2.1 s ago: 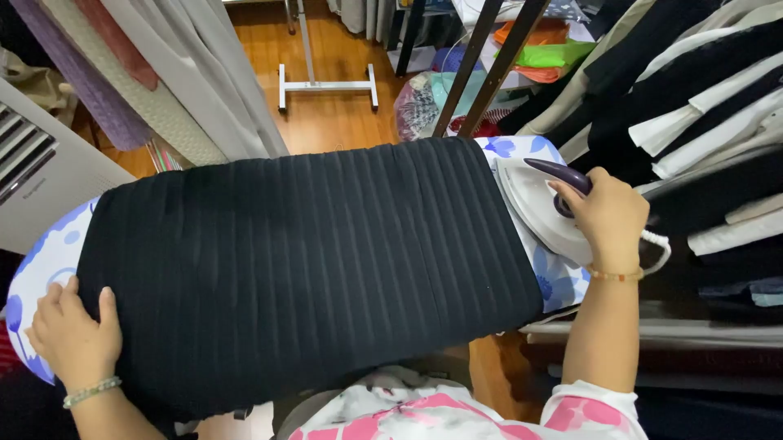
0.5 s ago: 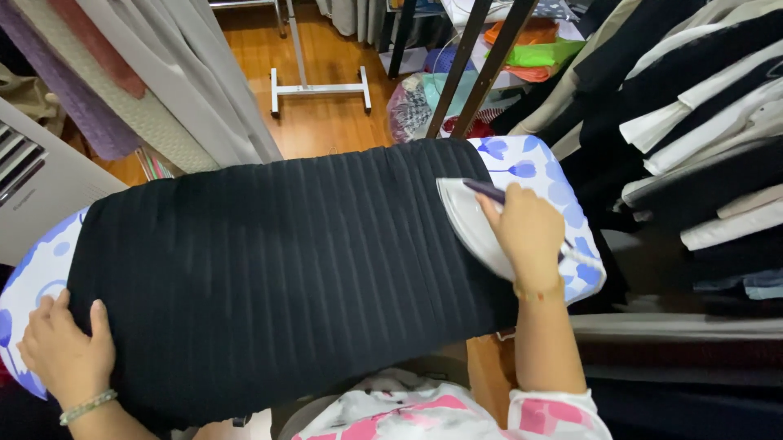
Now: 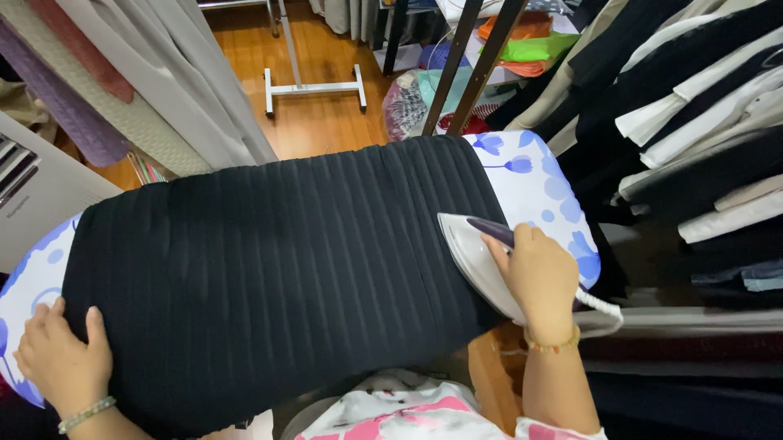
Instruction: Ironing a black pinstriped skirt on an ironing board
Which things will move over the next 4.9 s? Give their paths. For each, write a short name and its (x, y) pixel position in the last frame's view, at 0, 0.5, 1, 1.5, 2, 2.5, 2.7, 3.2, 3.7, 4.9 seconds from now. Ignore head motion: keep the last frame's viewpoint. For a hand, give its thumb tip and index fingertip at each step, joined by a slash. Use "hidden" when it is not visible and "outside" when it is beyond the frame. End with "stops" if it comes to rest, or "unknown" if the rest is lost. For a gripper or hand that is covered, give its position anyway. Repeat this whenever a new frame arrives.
white and purple steam iron: (495, 264) (461, 166) (453, 189) (486, 285) (440, 185) (435, 183) (453, 223) (479, 294) (457, 220) (464, 261)
right hand: (485, 239)/(521, 251) (441, 133)/(474, 137) (429, 167)/(470, 172) (462, 279)/(503, 276) (414, 160)/(454, 164) (410, 158)/(441, 151) (428, 199)/(463, 202) (465, 283)/(498, 289) (436, 190)/(468, 199) (446, 247)/(480, 251)

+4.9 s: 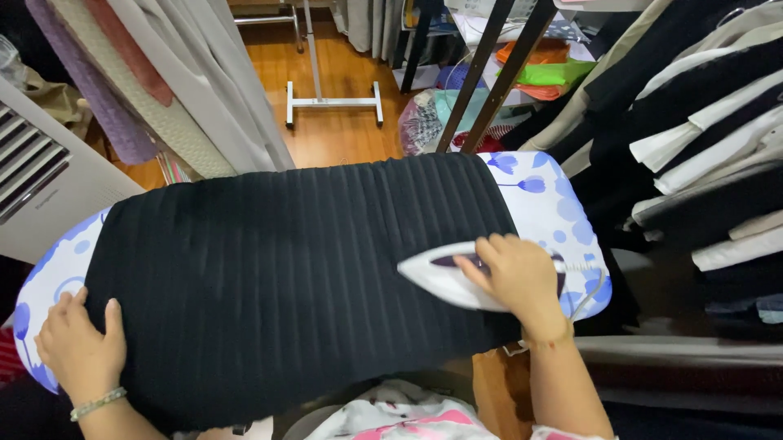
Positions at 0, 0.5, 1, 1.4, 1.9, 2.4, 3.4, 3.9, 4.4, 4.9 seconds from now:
white and purple steam iron: (472, 274) (478, 310) (475, 221) (474, 182) (496, 266) (497, 303) (425, 179) (432, 250) (437, 312) (404, 233)
right hand: (455, 259)/(489, 265) (463, 300)/(496, 307) (461, 188)/(490, 200) (464, 143)/(487, 162) (487, 236)/(515, 256) (488, 281)/(516, 295) (405, 138)/(431, 154) (413, 230)/(441, 232) (418, 313)/(453, 309) (378, 207)/(410, 210)

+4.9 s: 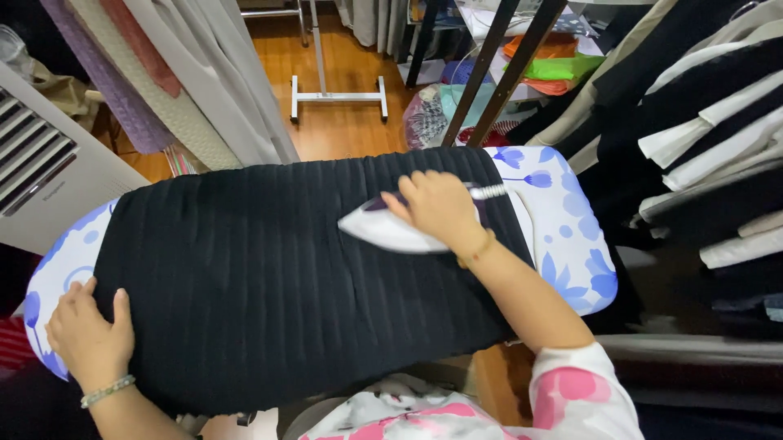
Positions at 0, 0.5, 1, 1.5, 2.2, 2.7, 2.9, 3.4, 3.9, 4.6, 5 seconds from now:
white and purple steam iron: (409, 224) (390, 169) (390, 255) (385, 281) (348, 168) (329, 208) (303, 255) (290, 301) (314, 174) (332, 293) (337, 300)
right hand: (383, 197)/(414, 200) (364, 134)/(392, 142) (367, 246)/(400, 239) (358, 300)/(395, 270) (307, 147)/(349, 140) (294, 212)/(327, 185) (271, 274)/(297, 239) (262, 328)/(273, 292) (280, 164)/(308, 144) (312, 313)/(333, 280) (317, 323)/(340, 290)

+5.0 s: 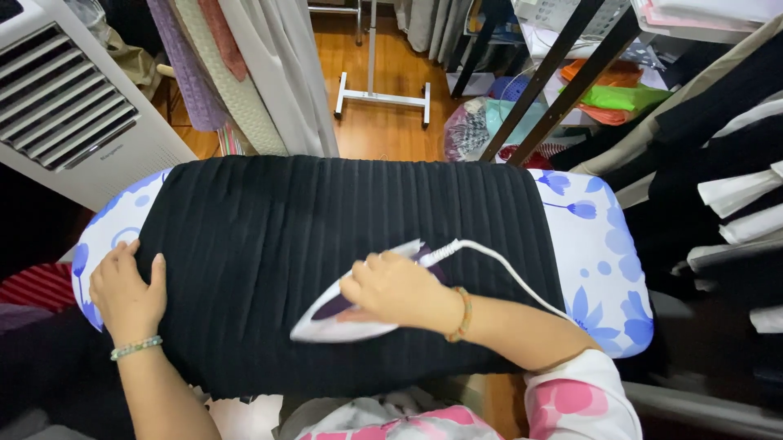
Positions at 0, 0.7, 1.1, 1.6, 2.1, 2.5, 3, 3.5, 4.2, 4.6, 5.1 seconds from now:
white and purple steam iron: (360, 299) (402, 183) (393, 216) (348, 310) (382, 223) (452, 188) (468, 268) (481, 279) (498, 204) (523, 293) (528, 304)
right hand: (338, 318)/(365, 290) (377, 167)/(408, 154) (371, 214)/(396, 191) (328, 337)/(349, 303) (350, 206)/(390, 202) (445, 146)/(467, 170) (456, 243)/(479, 254) (472, 251)/(494, 262) (500, 159)/(513, 178) (526, 257)/(544, 283) (540, 264)/(557, 295)

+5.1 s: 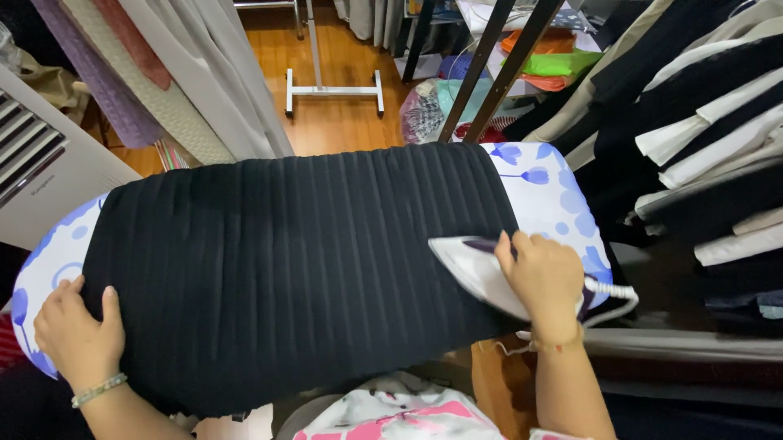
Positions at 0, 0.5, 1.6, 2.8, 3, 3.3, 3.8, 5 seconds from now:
white and purple steam iron: (499, 275) (487, 181) (499, 270) (460, 188) (457, 185) (460, 206) (474, 258) (378, 194)
right hand: (505, 235)/(524, 262) (487, 130)/(505, 152) (506, 232)/(525, 262) (437, 163)/(479, 166) (433, 160)/(476, 161) (434, 180)/(479, 188) (445, 244)/(492, 248) (342, 183)/(381, 171)

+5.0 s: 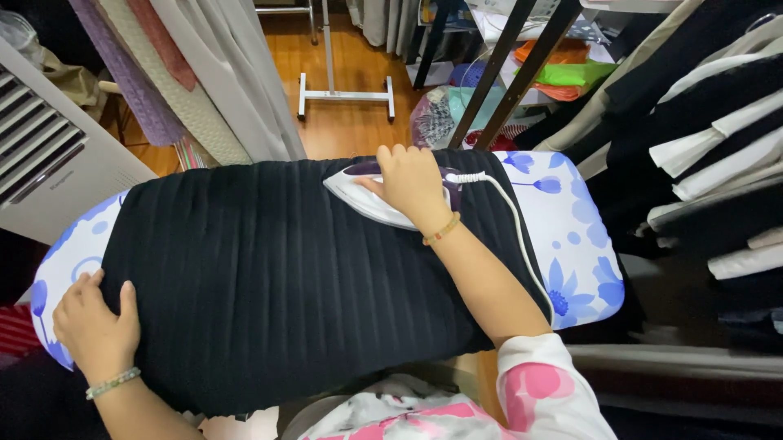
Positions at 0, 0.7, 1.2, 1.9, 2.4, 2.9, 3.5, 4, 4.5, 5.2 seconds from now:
white and purple steam iron: (388, 193) (396, 290) (366, 259) (310, 191) (268, 191) (249, 242) (255, 261) (315, 179) (299, 291) (302, 225)
right hand: (353, 181)/(391, 171) (365, 302)/(404, 279) (334, 264)/(371, 239) (268, 187)/(305, 166) (221, 188)/(255, 158) (202, 254)/(230, 222) (211, 278)/(236, 243) (276, 172)/(307, 148) (263, 321)/(293, 284) (263, 227)/(294, 198)

